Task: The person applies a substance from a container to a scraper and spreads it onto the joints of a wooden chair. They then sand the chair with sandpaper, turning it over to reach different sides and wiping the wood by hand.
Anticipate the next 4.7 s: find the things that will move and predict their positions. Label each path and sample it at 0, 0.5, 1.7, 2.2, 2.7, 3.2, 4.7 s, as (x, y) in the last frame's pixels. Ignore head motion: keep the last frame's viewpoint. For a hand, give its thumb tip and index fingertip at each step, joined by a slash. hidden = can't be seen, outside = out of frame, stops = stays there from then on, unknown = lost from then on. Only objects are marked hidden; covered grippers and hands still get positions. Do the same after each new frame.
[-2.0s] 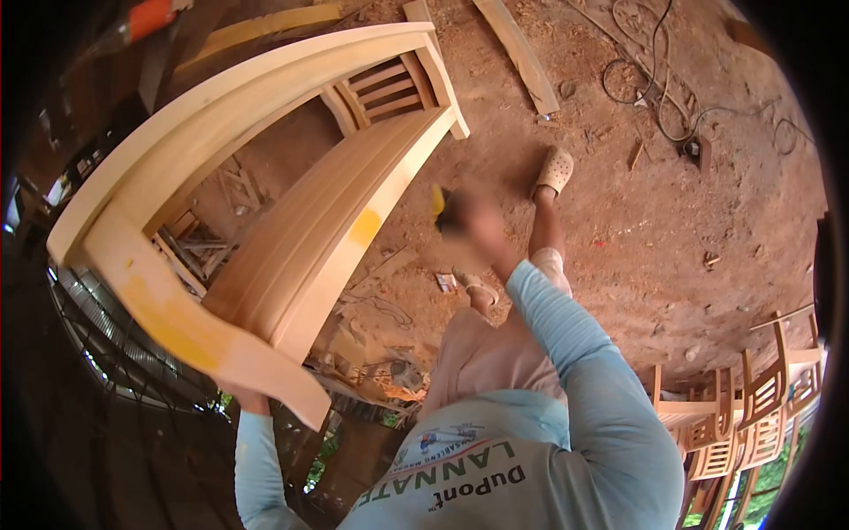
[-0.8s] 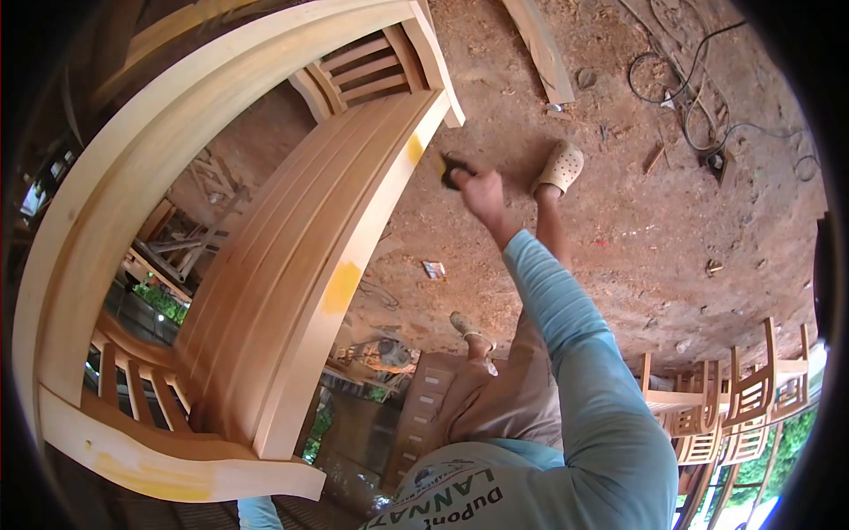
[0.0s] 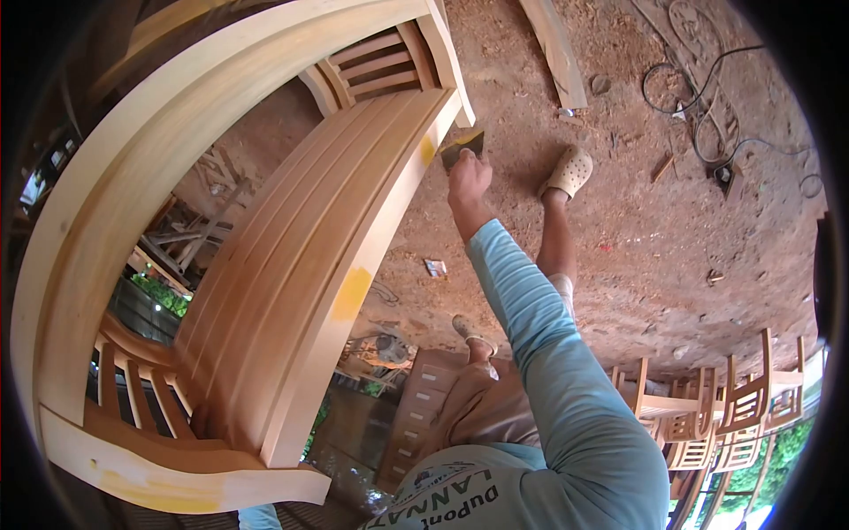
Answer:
dark flat scraper with yellow putty: (462, 148) (437, 161) (442, 150) (464, 177) (455, 160) (473, 172) (590, 293)
left hand: (216, 416)/(200, 401) (218, 420)/(201, 405) (214, 421)/(199, 405) (210, 419)/(197, 402) (201, 408)/(190, 391) (198, 411)/(188, 392) (189, 440)/(206, 421)
right hand: (466, 150)/(461, 153) (434, 162)/(433, 163) (441, 150)/(442, 144) (464, 183)/(460, 170) (465, 160)/(463, 154) (486, 177)/(478, 162) (605, 301)/(604, 289)

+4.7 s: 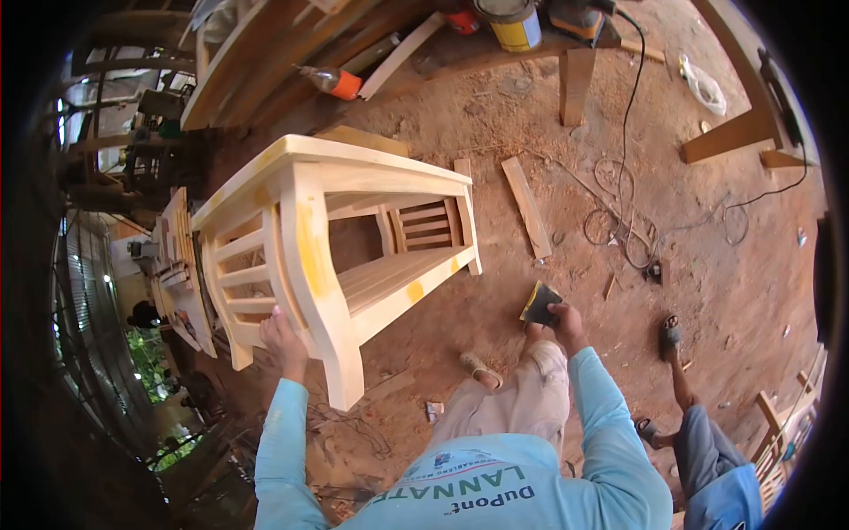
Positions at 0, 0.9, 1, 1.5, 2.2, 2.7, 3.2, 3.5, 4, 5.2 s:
dark flat scraper with yellow putty: (541, 303) (492, 373) (470, 381) (347, 405) (254, 387) (216, 360) (203, 331) (170, 291) (187, 322) (224, 373)
left hand: (277, 310)/(288, 320) (329, 426)/(330, 420) (355, 435)/(356, 431) (394, 455)/(395, 453) (333, 418)/(336, 417) (304, 393)/(308, 393) (259, 328)/(263, 325) (246, 304)/(251, 303) (245, 272)/(248, 273) (233, 213)/(243, 208)
right hand: (551, 306)/(549, 301) (498, 372)/(496, 365) (474, 380)/(472, 375) (345, 403)/(342, 395) (251, 386)/(251, 376) (212, 367)/(208, 347) (198, 338)/(195, 326) (168, 304)/(163, 295) (183, 332)/(180, 325) (218, 376)/(226, 385)

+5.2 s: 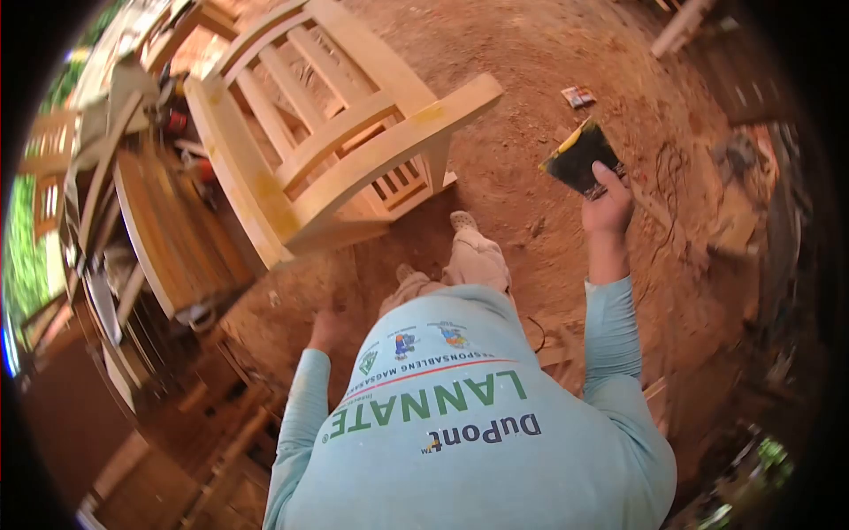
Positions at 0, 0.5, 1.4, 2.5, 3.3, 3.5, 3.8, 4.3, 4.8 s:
dark flat scraper with yellow putty: (581, 158) (534, 278) (486, 277) (437, 208) (426, 260) (435, 263) (475, 274) (560, 283) (620, 251)
left hand: (349, 310)/(342, 296) (375, 272)/(388, 258) (395, 165)/(394, 140) (370, 157)/(369, 125) (371, 155)/(364, 128) (385, 157)/(383, 136) (389, 163)/(389, 144) (413, 163)/(403, 138) (486, 51)/(481, 34)
right hand: (598, 165)/(599, 143) (544, 287)/(548, 271) (494, 283)/(501, 272) (443, 213)/(444, 203) (433, 264)/(433, 260) (442, 267)/(441, 263) (483, 280)/(484, 274) (566, 289)/(566, 281) (628, 257)/(627, 245)

